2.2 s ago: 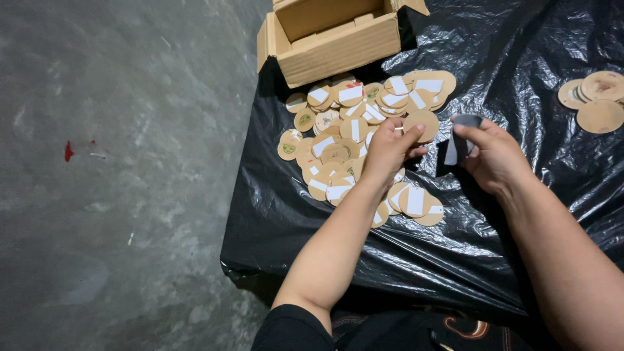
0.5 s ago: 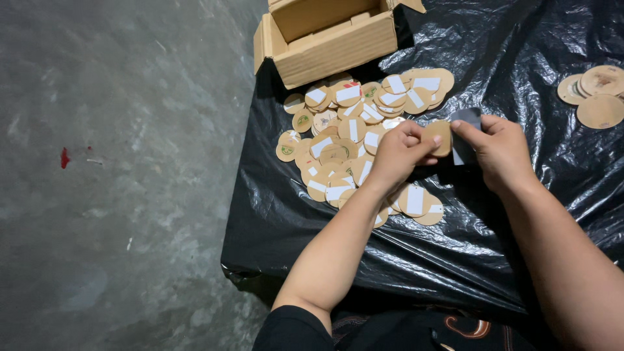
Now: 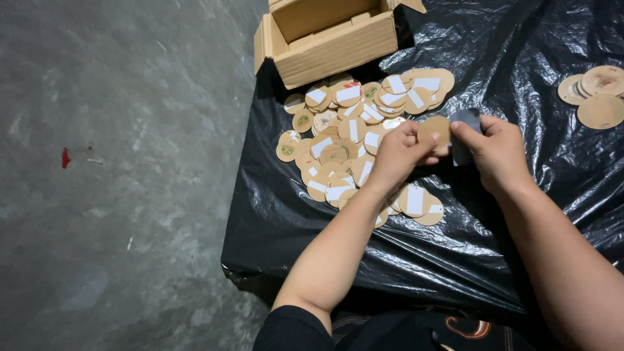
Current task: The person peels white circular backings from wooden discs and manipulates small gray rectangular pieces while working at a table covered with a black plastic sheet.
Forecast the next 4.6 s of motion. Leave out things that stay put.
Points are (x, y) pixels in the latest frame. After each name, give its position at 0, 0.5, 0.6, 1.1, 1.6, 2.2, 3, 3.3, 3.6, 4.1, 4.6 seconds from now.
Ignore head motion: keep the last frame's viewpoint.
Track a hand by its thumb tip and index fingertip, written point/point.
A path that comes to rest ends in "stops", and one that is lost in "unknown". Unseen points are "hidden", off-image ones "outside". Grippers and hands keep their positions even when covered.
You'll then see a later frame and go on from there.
gray sandpaper piece: (464, 136) (464, 135) (465, 134) (464, 133) (456, 136) (456, 133) (471, 132) (460, 138) (465, 139) (459, 149) (474, 129)
left hand: (439, 137)/(433, 136) (436, 133)/(439, 133) (440, 136)/(445, 139) (432, 133)/(436, 139) (426, 130)/(435, 131) (427, 132)/(435, 133) (423, 127)/(430, 131) (424, 131)/(430, 137) (431, 137)/(437, 146) (424, 130)/(430, 134) (431, 133)/(439, 142)
right hand: (454, 124)/(454, 130) (452, 125)/(452, 129) (455, 122)/(455, 129) (453, 122)/(453, 131) (445, 127)/(448, 131) (450, 122)/(450, 135) (462, 121)/(466, 99) (452, 123)/(450, 123) (454, 124)/(454, 127) (447, 133)/(455, 144) (470, 111)/(470, 118)

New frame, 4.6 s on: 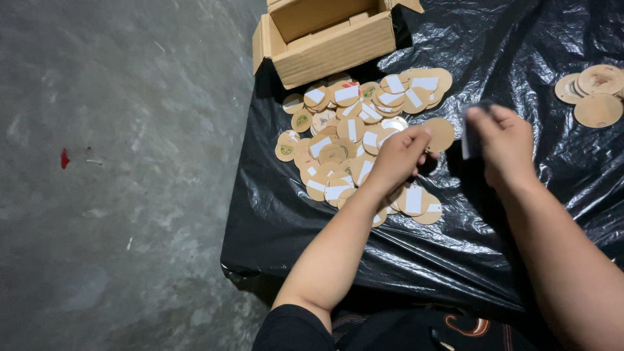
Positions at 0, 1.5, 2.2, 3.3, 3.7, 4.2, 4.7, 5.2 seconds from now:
gray sandpaper piece: (472, 129) (447, 149) (479, 125) (447, 144) (447, 146) (454, 141) (443, 154) (448, 146)
tan round disc: (437, 135) (423, 130) (426, 130) (424, 131) (426, 132) (428, 133) (424, 131) (422, 132)
left hand: (429, 133)/(437, 141) (424, 129)/(416, 134) (426, 129)/(415, 135) (426, 131)/(424, 125) stops
right hand: (467, 110)/(467, 117) (432, 142)/(440, 121) (477, 111)/(475, 106) (440, 131)/(438, 135) (439, 134)/(440, 143) (446, 129)/(446, 139) (431, 141)/(432, 153) (437, 136)/(445, 147)

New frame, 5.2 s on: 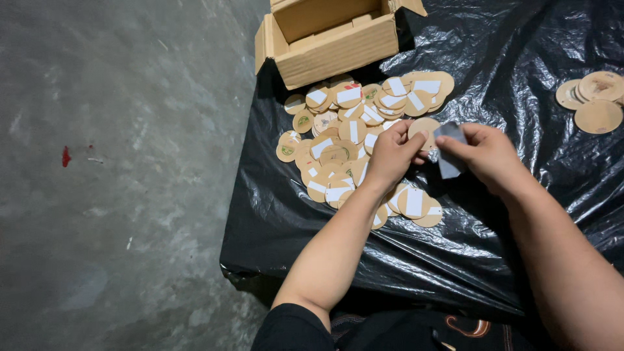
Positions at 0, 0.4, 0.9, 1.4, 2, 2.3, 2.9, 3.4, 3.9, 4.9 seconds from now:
gray sandpaper piece: (449, 149) (453, 148) (464, 137) (464, 128) (453, 135) (462, 129) (444, 134) (441, 141) (445, 140) (467, 129)
left hand: (425, 133)/(427, 131) (426, 134)/(428, 130) (421, 127)/(423, 126) (422, 126)/(424, 125) (432, 130)/(431, 134) (439, 138)/(440, 131) (418, 123)/(419, 140) (418, 124)/(411, 142) (420, 125)/(405, 144) (418, 119)/(405, 147)
right hand: (438, 139)/(446, 151) (440, 137)/(447, 146) (456, 126)/(462, 133) (461, 121)/(462, 119) (446, 131)/(443, 133) (454, 123)/(453, 134) (438, 132)/(436, 143) (435, 141)/(434, 147) (438, 137)/(439, 147) (464, 126)/(468, 115)

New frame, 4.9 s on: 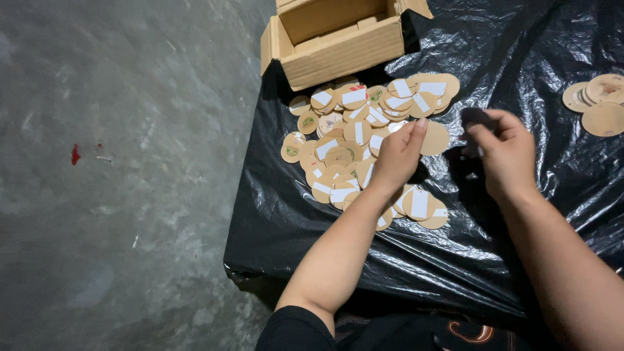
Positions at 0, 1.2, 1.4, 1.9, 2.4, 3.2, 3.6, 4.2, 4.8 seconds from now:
gray sandpaper piece: (473, 131) (458, 139) (458, 140) (462, 134) (455, 143) (459, 145) (460, 143) (479, 128) (466, 137)
left hand: (424, 120)/(410, 148) (432, 128)/(431, 151) (426, 123)/(427, 148) (436, 129)/(439, 138) (425, 127)/(429, 135) (431, 129)/(434, 138) (434, 134)/(436, 145) (434, 133)/(436, 146) (434, 132)/(441, 135)
right hand: (470, 128)/(474, 117) (451, 134)/(450, 140) (451, 136)/(449, 141) (456, 128)/(452, 133) (449, 134)/(453, 130) (451, 137)/(449, 141) (452, 136)/(449, 137) (476, 117)/(477, 114) (458, 127)/(454, 112)

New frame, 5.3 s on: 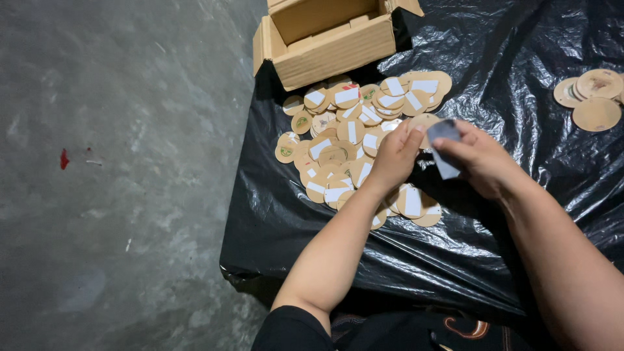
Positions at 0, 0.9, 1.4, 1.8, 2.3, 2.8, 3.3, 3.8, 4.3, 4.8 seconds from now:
gray sandpaper piece: (446, 148) (453, 137) (506, 123) (575, 97) (543, 94) (522, 102) (505, 105) (480, 120) (486, 112) (469, 124)
tan round disc: (425, 131) (428, 132) (497, 98) (598, 90) (609, 102) stops
tan round disc with white label: (413, 102) (413, 102) (413, 102) (413, 102) (413, 102) (416, 103) (437, 130) (439, 129) (436, 138) (433, 141)
left hand: (420, 126)/(426, 135) (422, 130)/(420, 144) (402, 124)/(404, 131) (405, 128)/(407, 123) (412, 133)/(412, 125) (419, 113)/(413, 109) (427, 121)/(426, 131) (438, 137)/(434, 127) (437, 135)/(441, 129) (434, 136)/(439, 132)
right hand: (433, 144)/(430, 137) (449, 127)/(445, 130) (507, 97)/(504, 98) (594, 81)/(576, 85) (541, 90)/(531, 87) (517, 99)/(506, 101) (478, 116)/(487, 101) (454, 126)/(458, 127) (485, 103)/(488, 105) (458, 124)/(467, 120)

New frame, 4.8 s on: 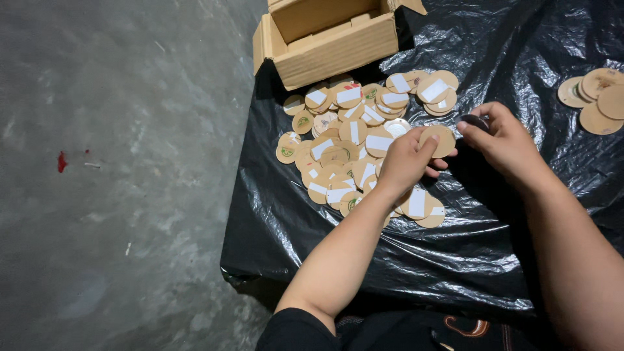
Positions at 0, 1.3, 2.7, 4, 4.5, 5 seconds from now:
gray sandpaper piece: (473, 124) (476, 120) (468, 143) (461, 140) (461, 139) (472, 130)
left hand: (438, 136)/(443, 132) (436, 137)/(443, 134) (427, 124)/(435, 130) (431, 129)/(437, 136) (432, 130)/(437, 137) (424, 131)/(435, 135)
right hand: (462, 124)/(471, 120) (465, 114)/(478, 134) (449, 131)/(453, 139) (445, 134)/(451, 143) (448, 130)/(453, 142) (463, 119)/(464, 116)

